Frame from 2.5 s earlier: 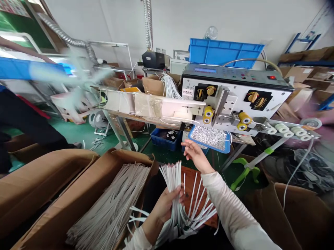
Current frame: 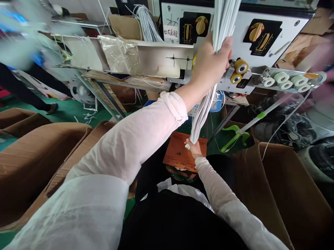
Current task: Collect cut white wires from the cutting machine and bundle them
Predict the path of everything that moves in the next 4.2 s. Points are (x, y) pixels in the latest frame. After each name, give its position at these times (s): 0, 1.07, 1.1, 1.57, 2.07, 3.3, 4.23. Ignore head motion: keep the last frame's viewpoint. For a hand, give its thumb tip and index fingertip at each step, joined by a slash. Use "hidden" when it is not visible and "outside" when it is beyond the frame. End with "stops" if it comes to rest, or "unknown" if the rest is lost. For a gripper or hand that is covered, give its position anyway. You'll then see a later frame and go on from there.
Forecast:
bundle of white wires: (211, 87) (154, 115) (153, 116) (143, 133) (164, 165) (197, 83) (174, 100)
left hand: (228, 40)/(230, 39) (155, 87)/(152, 98) (152, 88)/(149, 98) (129, 109)/(127, 118) (141, 154)/(143, 150) (213, 26)/(214, 34) (178, 74)/(175, 81)
right hand: (186, 139)/(188, 140) (197, 141)/(199, 143) (198, 141)/(199, 142) (195, 143)/(195, 142) (206, 146)/(206, 152) (171, 136)/(174, 135) unknown

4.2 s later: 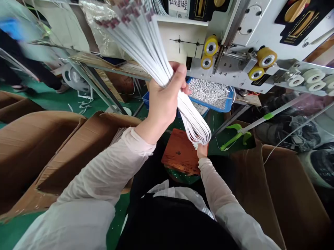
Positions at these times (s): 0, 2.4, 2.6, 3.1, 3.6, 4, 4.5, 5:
bundle of white wires: (180, 99) (181, 176) (178, 174) (169, 166) (122, 172) (111, 182) (149, 158) (176, 169)
thin white tie wire: hidden hidden hidden (149, 66) (149, 66) (100, 63) (157, 159) (164, 163)
left hand: (188, 61)/(183, 71) (202, 159)/(199, 159) (200, 157)/(197, 158) (171, 198)/(170, 186) (132, 174)/(139, 174) (116, 174)/(127, 168) (162, 158)/(158, 164) (189, 158)/(189, 169)

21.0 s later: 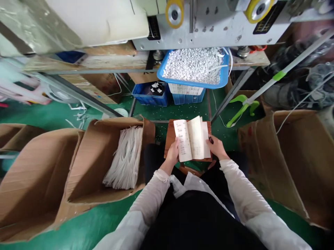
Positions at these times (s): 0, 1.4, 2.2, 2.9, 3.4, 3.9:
dark pen: (211, 140) hidden (207, 143) (186, 142) (213, 144) (218, 141)
right hand: (208, 139)/(206, 135) (210, 143)/(219, 135) (199, 144)/(206, 137) (180, 146)/(183, 140) (206, 141)/(210, 138) (213, 144)/(216, 138)

